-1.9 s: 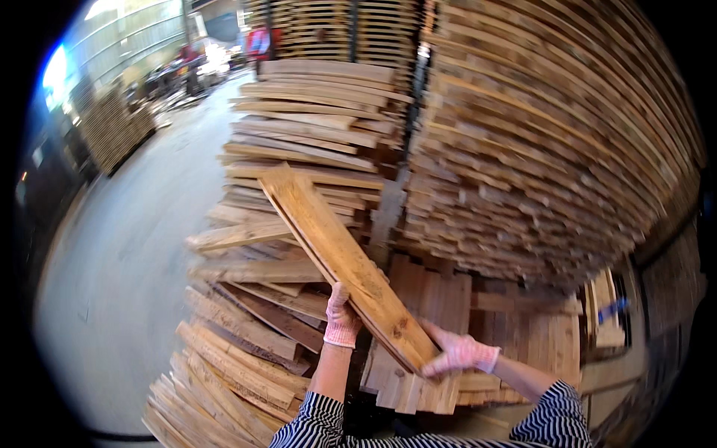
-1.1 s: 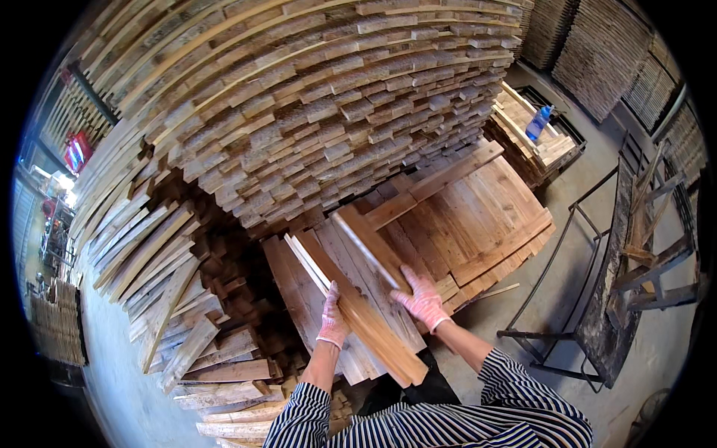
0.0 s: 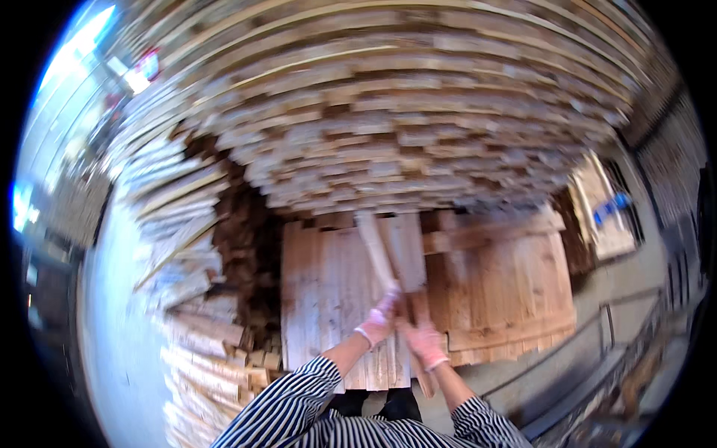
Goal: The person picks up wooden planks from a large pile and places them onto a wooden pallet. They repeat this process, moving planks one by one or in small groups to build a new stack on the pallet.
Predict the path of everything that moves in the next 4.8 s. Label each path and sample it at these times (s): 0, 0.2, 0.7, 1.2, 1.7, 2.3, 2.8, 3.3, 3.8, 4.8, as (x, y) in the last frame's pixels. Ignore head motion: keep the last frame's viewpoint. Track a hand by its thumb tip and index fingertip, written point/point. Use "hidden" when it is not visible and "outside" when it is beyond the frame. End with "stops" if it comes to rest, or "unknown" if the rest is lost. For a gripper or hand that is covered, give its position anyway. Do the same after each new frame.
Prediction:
bundle of wooden planks: (398, 293) (439, 287) (424, 289) hidden hidden hidden hidden hidden hidden hidden
bundle of wooden planks: hidden hidden hidden (190, 284) (185, 276) (196, 297) (210, 289) (293, 246) (392, 304) (446, 302)
left hand: (409, 298)/(412, 295) (419, 325)/(405, 284) (326, 285)/(297, 271) (207, 262)/(188, 289) (206, 272)/(190, 293) (212, 311)/(203, 305) (212, 301)/(234, 290) (305, 317)/(299, 276) (390, 285)/(397, 278) (432, 268)/(436, 269)
right hand: (405, 316)/(426, 292) (459, 300)/(478, 283) (397, 293)/(409, 270) (209, 249)/(197, 221) (203, 245)/(193, 213) (229, 250)/(224, 212) (251, 334)/(257, 282) (309, 317)/(325, 270) (410, 329)/(437, 302) (473, 289)/(492, 273)

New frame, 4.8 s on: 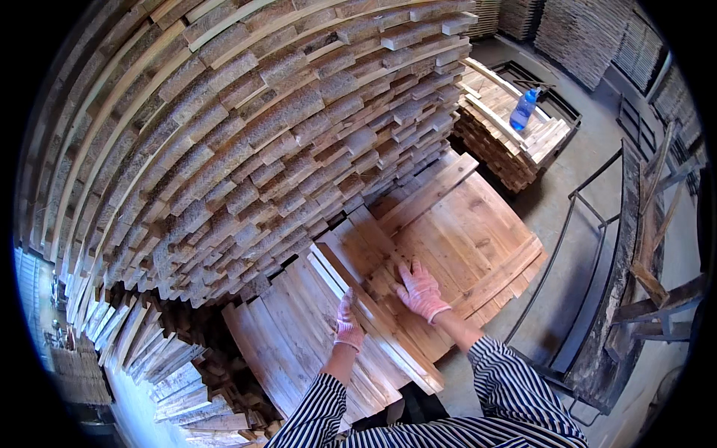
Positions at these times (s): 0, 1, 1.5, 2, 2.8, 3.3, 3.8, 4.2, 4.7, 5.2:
bundle of wooden planks: (375, 314) (410, 268) (428, 266) hidden hidden hidden hidden hidden hidden hidden
bundle of wooden planks: hidden hidden (191, 423) (176, 415) outside (217, 442) (203, 404) (337, 340) (421, 297) (450, 261)
left hand: (342, 294)/(350, 289) (417, 279)/(398, 264) (380, 310)/(332, 291) (205, 393)/(219, 414) (231, 443)/(232, 436) (229, 431)/(238, 417) (255, 409)/(239, 383) (320, 318)/(329, 302) (373, 273)/(388, 270) (400, 239)/(417, 243)
right hand: (391, 288)/(399, 262) (427, 293)/(429, 269) (446, 254)/(444, 236) (326, 339)/(312, 319) (220, 443)/(206, 412) (262, 446)/(241, 414) (269, 411)/(249, 364) (352, 358)/(364, 310) (440, 249)/(445, 230) (456, 232)/(460, 213)

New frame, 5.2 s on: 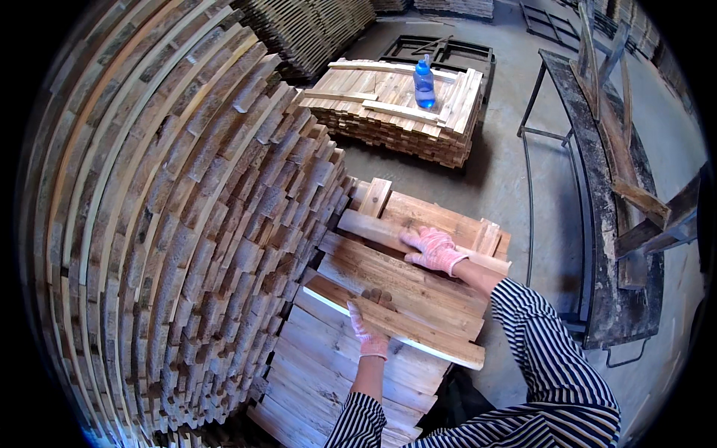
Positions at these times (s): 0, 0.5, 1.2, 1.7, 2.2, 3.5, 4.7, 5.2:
bundle of wooden planks: (394, 314) (401, 251) (398, 263) (404, 256) hidden hidden hidden hidden
pale wooden plank: hidden hidden hidden hidden hidden outside (412, 220) (413, 207)
reddish-brown wooden plank: hidden hidden hidden hidden hidden outside (369, 355) (378, 349)
left hand: (345, 303)/(366, 295) (409, 294)/(369, 272) (426, 311)/(382, 279) (476, 319)/(461, 289) (391, 357)/(356, 348) outside (335, 350)/(339, 337) (345, 347)/(353, 335)
right hand: (401, 266)/(399, 241) (410, 274)/(404, 240) (422, 228)/(417, 212) (418, 227)/(412, 209) (420, 215)/(416, 198) outside (425, 248)/(423, 221) (421, 215)/(415, 200)

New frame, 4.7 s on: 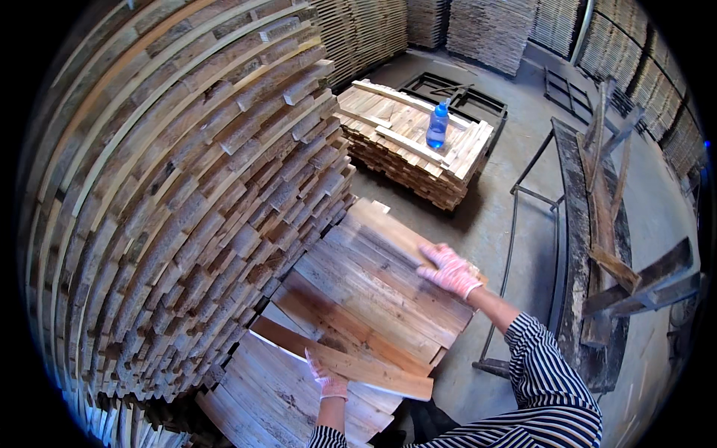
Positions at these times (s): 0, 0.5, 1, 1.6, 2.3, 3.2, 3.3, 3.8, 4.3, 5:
reddish-brown wooden plank: (342, 362) (352, 358) (307, 369) (247, 367) (250, 356) stops
golden wooden plank: hidden hidden hidden hidden outside (351, 398) (396, 365) (413, 362) (415, 359) hidden
light wooden plank: hidden hidden hidden hidden outside (263, 439) (303, 447) (329, 440) stops
left hand: (310, 349)/(315, 338) (320, 349)/(330, 339) (288, 370)/(297, 357) outside outside outside/(257, 432) outside/(287, 428) (354, 425)/(342, 412) outside outside
right hand: (421, 274)/(425, 250) (424, 245)/(421, 229) (345, 362)/(318, 340) (280, 361)/(256, 353) outside (389, 394)/(370, 359) (427, 358)/(403, 330) (445, 340)/(421, 324) (435, 348)/(407, 328) outside

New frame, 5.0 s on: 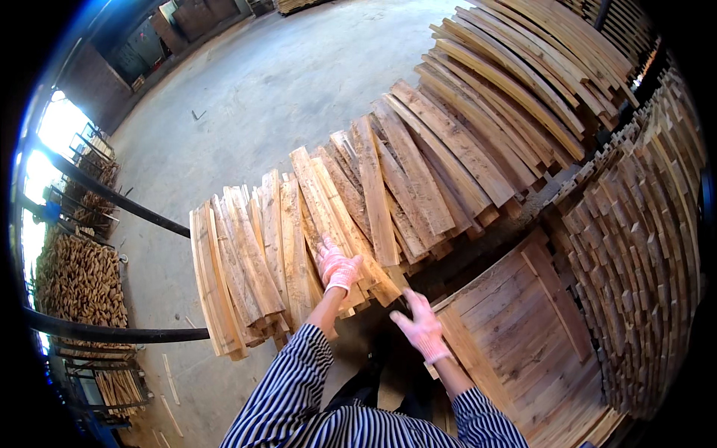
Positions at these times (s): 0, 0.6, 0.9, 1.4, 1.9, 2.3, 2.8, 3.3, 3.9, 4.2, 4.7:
brown wooden plank: (319, 207) (327, 214) (333, 248) (402, 322) (575, 386) (573, 399) (583, 391) (592, 382) stops
narrow wooden plank: (295, 246) (304, 255) (317, 270) (378, 313) (535, 304) (534, 270) (537, 269) (547, 365) (559, 436) hidden hidden
bundle of wooden planks: hidden hidden hidden hidden hidden hidden hidden hidden (264, 288) (239, 286) (230, 303)
left hand: (363, 256)/(324, 234) (323, 272)/(295, 248) (319, 274)/(310, 260) (361, 265)/(376, 263) (541, 315)/(543, 288) (530, 288)/(547, 262) (530, 286)/(548, 265) (569, 376)/(560, 365) (495, 367)/(486, 344) (291, 293)/(263, 275) (264, 306)/(246, 292)
right hand: (395, 316)/(410, 290) (355, 262)/(364, 246) (350, 334)/(367, 302) (409, 394)/(426, 349) (546, 411)/(564, 393) (563, 412)/(580, 393) (573, 404)/(589, 385) (556, 398)/(574, 384) (557, 428)/(574, 429) (516, 386)/(540, 373) (298, 320)/(301, 302)

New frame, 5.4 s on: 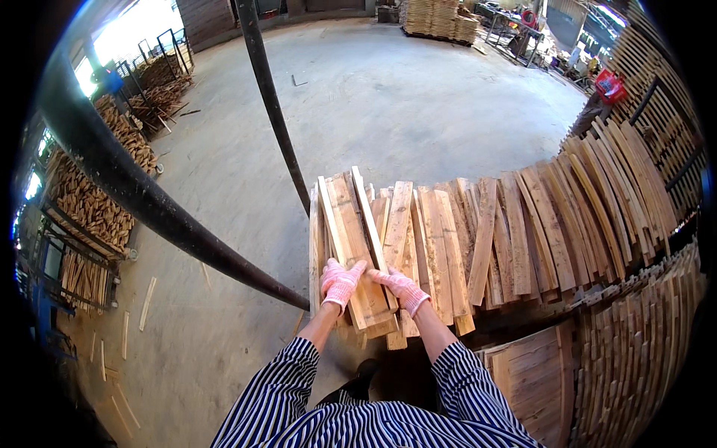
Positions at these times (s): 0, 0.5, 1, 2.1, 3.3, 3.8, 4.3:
bundle of wooden planks: (356, 249) (377, 315) (475, 318) (568, 407) (542, 433) (530, 439) (534, 428)
left hand: (363, 263)/(334, 264) (372, 340)/(370, 335) (427, 350)/(434, 339) (551, 398)/(549, 373) (523, 347)/(532, 325) (525, 349)/(535, 327) (521, 346)/(528, 329)
right hand: (370, 275)/(378, 264) (403, 367)/(397, 344) (469, 403)/(498, 359) (553, 425)/(551, 416) (539, 415)/(555, 425) (533, 368)/(544, 374) (530, 410)/(547, 418)

